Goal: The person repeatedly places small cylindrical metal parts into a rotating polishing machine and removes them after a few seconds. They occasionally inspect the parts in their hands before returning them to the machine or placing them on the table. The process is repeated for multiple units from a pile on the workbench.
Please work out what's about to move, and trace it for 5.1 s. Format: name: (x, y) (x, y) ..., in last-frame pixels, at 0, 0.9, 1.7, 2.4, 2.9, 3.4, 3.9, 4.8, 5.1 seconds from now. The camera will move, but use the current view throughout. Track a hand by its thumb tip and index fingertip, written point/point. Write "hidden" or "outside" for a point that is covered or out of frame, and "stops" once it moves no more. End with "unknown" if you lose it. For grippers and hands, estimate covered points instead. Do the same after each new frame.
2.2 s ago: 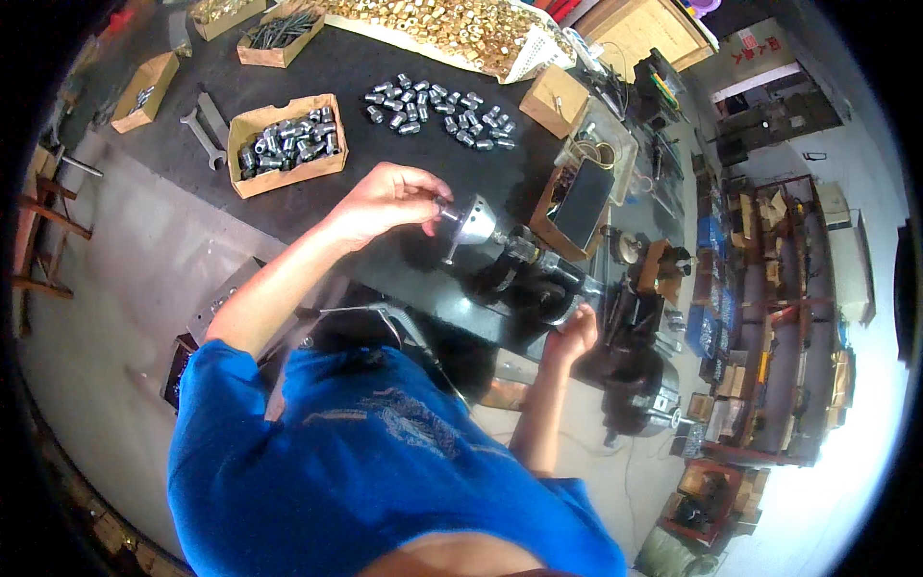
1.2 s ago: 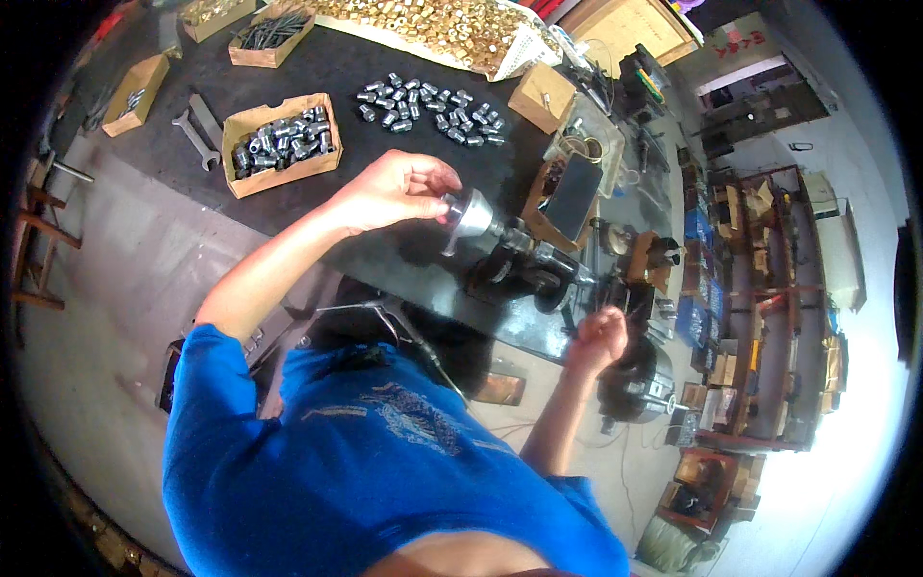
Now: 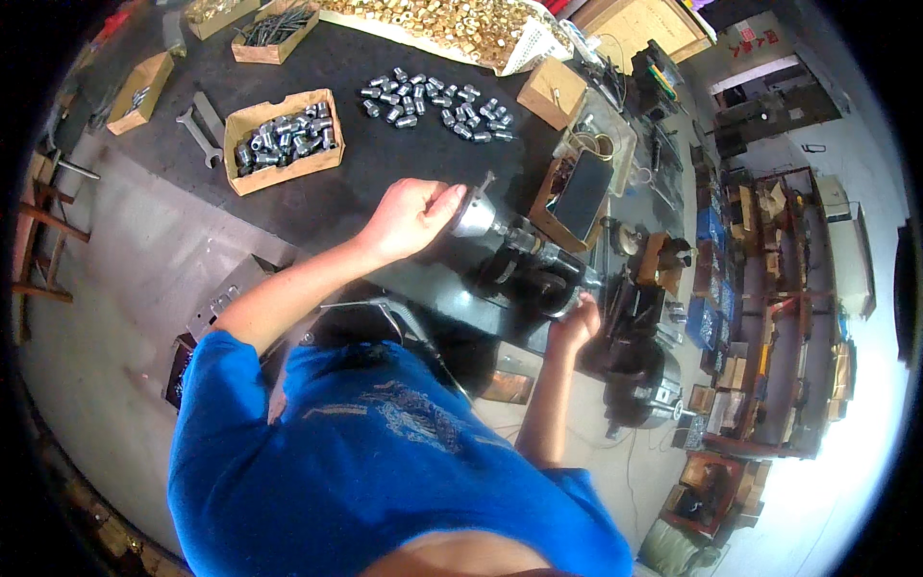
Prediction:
small steel threaded fitting: hidden hidden (438, 304) (450, 317) (457, 317) (454, 319) (453, 312) (380, 201) (299, 137)
machine hand crank handle: (575, 312) (621, 294) (561, 325) stops
left hand: (462, 189)/(439, 217) (456, 185)/(441, 218) (409, 281)/(440, 297) (434, 301)/(460, 311) (443, 309)/(461, 308) (431, 297)/(455, 308) (429, 293)/(449, 293) (374, 212)/(372, 199) (309, 139)/(305, 126)
right hand: (591, 298)/(582, 296) (649, 283)/(639, 276) (438, 387)/(437, 336) (450, 377)/(449, 333) (455, 375)/(457, 332) (456, 376)/(456, 333) (456, 372)/(456, 329) stops

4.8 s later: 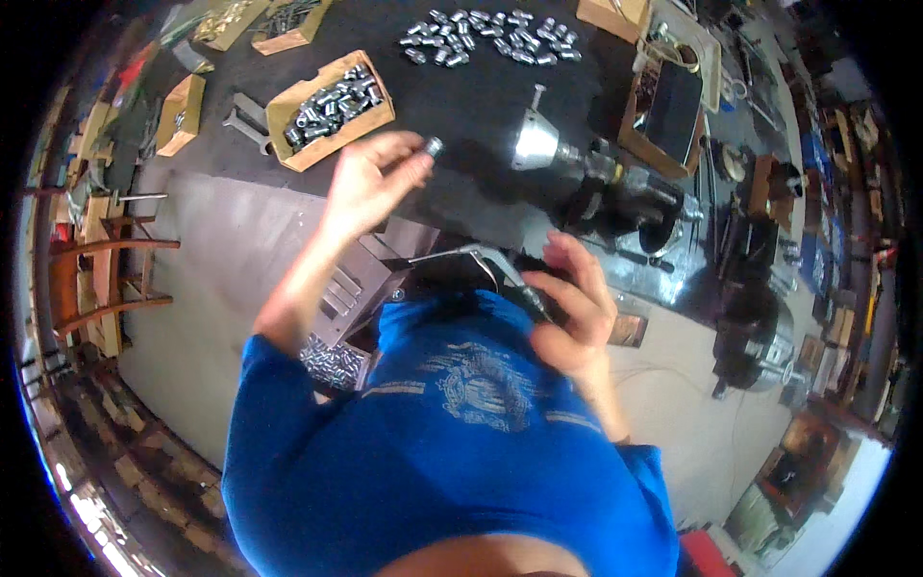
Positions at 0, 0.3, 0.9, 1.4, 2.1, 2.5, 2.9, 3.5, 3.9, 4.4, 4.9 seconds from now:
small steel threaded fitting: (433, 147) (337, 105) hidden hidden hidden hidden hidden hidden hidden hidden hidden
small steel threaded fitting: (456, 61) (456, 61) hidden hidden (497, 136) (490, 137) hidden hidden hidden (494, 137) (452, 130)
machine hand crank handle: (660, 265) (660, 265) (660, 265) (660, 265) (668, 261) (689, 280) (730, 225) (679, 263) (701, 205) (699, 284) (720, 198)
left hand: (427, 159)/(425, 146) (348, 105)/(339, 93) (462, 68)/(456, 62) (457, 76)/(453, 67) (511, 127)/(519, 125) (517, 143)/(523, 125) (514, 120)/(497, 154) (520, 129)/(508, 152) (520, 124)/(512, 150) (503, 122)/(496, 151) (461, 136)/(464, 128)
right hand: (540, 323)/(536, 274) (547, 323)/(542, 277) (572, 326)/(569, 287) (646, 329)/(645, 298) (700, 265)/(692, 245) (717, 273)/(714, 258) (763, 210)/(755, 196) (705, 243)/(691, 236) (710, 186)/(700, 179) (733, 270)/(723, 262) (745, 181)/(733, 173)

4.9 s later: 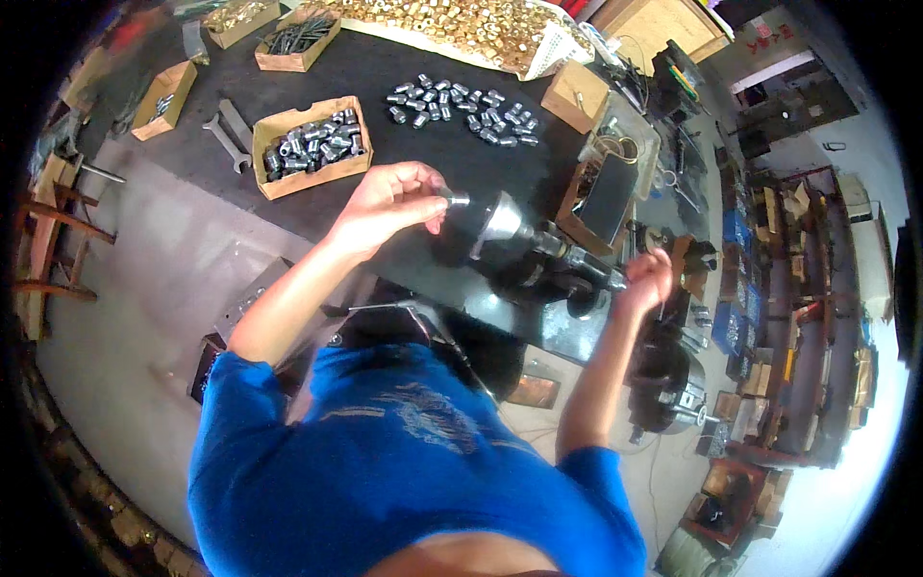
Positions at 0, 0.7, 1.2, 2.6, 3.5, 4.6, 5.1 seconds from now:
small steel threaded fitting: (453, 199) (396, 159) hidden hidden hidden hidden hidden
small steel threaded fitting: (398, 115) (398, 115) (398, 115) (478, 204) (480, 209) hidden (479, 214)
machine hand crank handle: (642, 276) (594, 329) (593, 330) (592, 329) (613, 341) (620, 286) (629, 343)
left hand: (445, 203)/(446, 196) (399, 182)/(382, 161) (315, 137)/(313, 119) (479, 206)/(487, 200) (479, 213)/(485, 205) (492, 199)/(470, 222) (482, 194)/(472, 224)
right hand: (665, 262)/(655, 255) (622, 315)/(613, 308) (618, 315)/(611, 308) (619, 318)/(612, 311) (640, 328)/(630, 323) (630, 271)/(623, 262) (659, 329)/(649, 323)

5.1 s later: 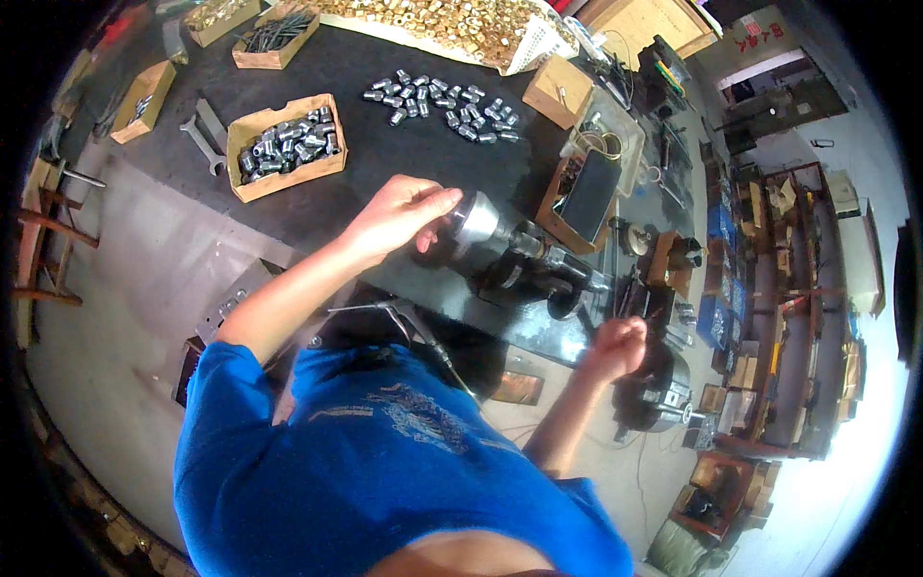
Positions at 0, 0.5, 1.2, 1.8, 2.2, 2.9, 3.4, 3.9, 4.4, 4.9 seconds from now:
small steel threaded fitting: (456, 213) (440, 199) (398, 169) (309, 131) hidden hidden hidden hidden hidden hidden
small steel threaded fitting: (397, 117) (397, 117) (397, 117) (397, 117) hidden hidden (448, 203) (449, 211) stops
machine hand crank handle: (611, 342) (621, 268) (575, 325) (576, 326) (574, 323) (573, 324) (573, 325) (578, 326) (577, 331) (631, 292)
left hand: (458, 193)/(449, 223) (426, 197)/(437, 196) (382, 179)/(408, 167) (327, 129)/(326, 113) (401, 118)/(406, 109) (403, 140)/(402, 133) (451, 204)/(461, 194) (453, 199)/(449, 214) (450, 214)/(461, 200) (454, 219)/(463, 203)
right hand: (643, 328)/(632, 322) (633, 255)/(624, 248) (603, 310)/(594, 303) (601, 310)/(592, 303) (599, 310)/(589, 303) (599, 310)/(591, 304) (599, 313)/(594, 307) (603, 310)/(596, 305) (605, 318)/(598, 312) (660, 271)/(652, 265)

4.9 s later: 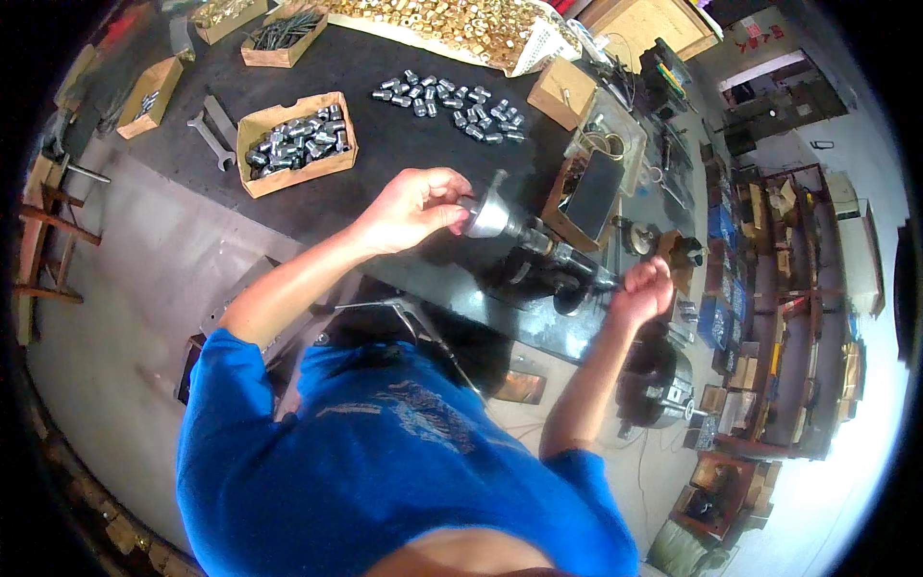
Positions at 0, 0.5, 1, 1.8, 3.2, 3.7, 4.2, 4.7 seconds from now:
small steel threaded fitting: (467, 206) (470, 209) hidden hidden (463, 288) (463, 282) (435, 256) (270, 124)
machine hand crank handle: (635, 287) (609, 272) (591, 311) (631, 289) (576, 317) stops
left hand: (464, 215)/(472, 200) (466, 214)/(473, 205) (474, 197)/(466, 211) (471, 184)/(453, 216) (427, 271)/(459, 274) (431, 267)/(457, 276) (422, 244)/(443, 253) (286, 123)/(272, 118)
right hand: (662, 267)/(654, 262) (615, 257)/(608, 252) (603, 290)/(597, 284) (659, 272)/(650, 268) (465, 357)/(454, 310) (467, 346)/(459, 304) (468, 348)/(460, 303) (481, 353)/(475, 314)

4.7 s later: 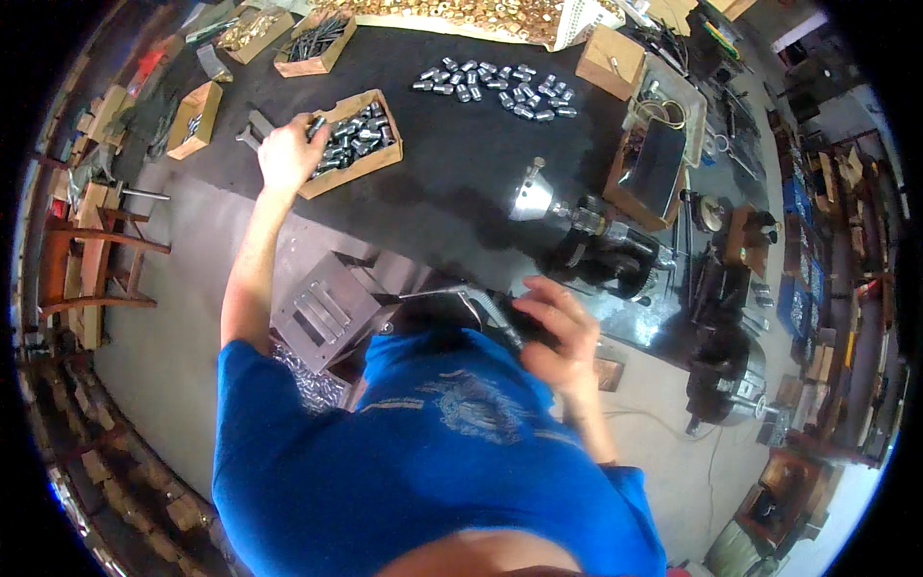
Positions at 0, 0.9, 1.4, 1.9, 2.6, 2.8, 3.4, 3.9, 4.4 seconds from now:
small steel threaded fitting: (423, 85) hidden hidden (513, 192) (514, 190) (514, 188) (513, 189) (516, 191) hidden
machine hand crank handle: (642, 301) (642, 301) (642, 301) (642, 301) (700, 286) (702, 254) (690, 248) (671, 284) (689, 245)
left hand: (328, 126)/(314, 123) (438, 105)/(440, 98) (471, 156)/(465, 146) (506, 185)/(513, 182) (513, 194)/(520, 184) (514, 197)/(522, 182) (515, 195)/(520, 187) (517, 192)/(521, 190) (518, 179)/(505, 199)
right hand: (536, 343)/(529, 303) (547, 352)/(543, 315) (576, 355)/(576, 321) (671, 309)/(664, 289) (732, 272)/(724, 263) (723, 235)/(716, 227) (702, 227)/(696, 222) (674, 253)/(667, 243) (693, 229)/(686, 222)

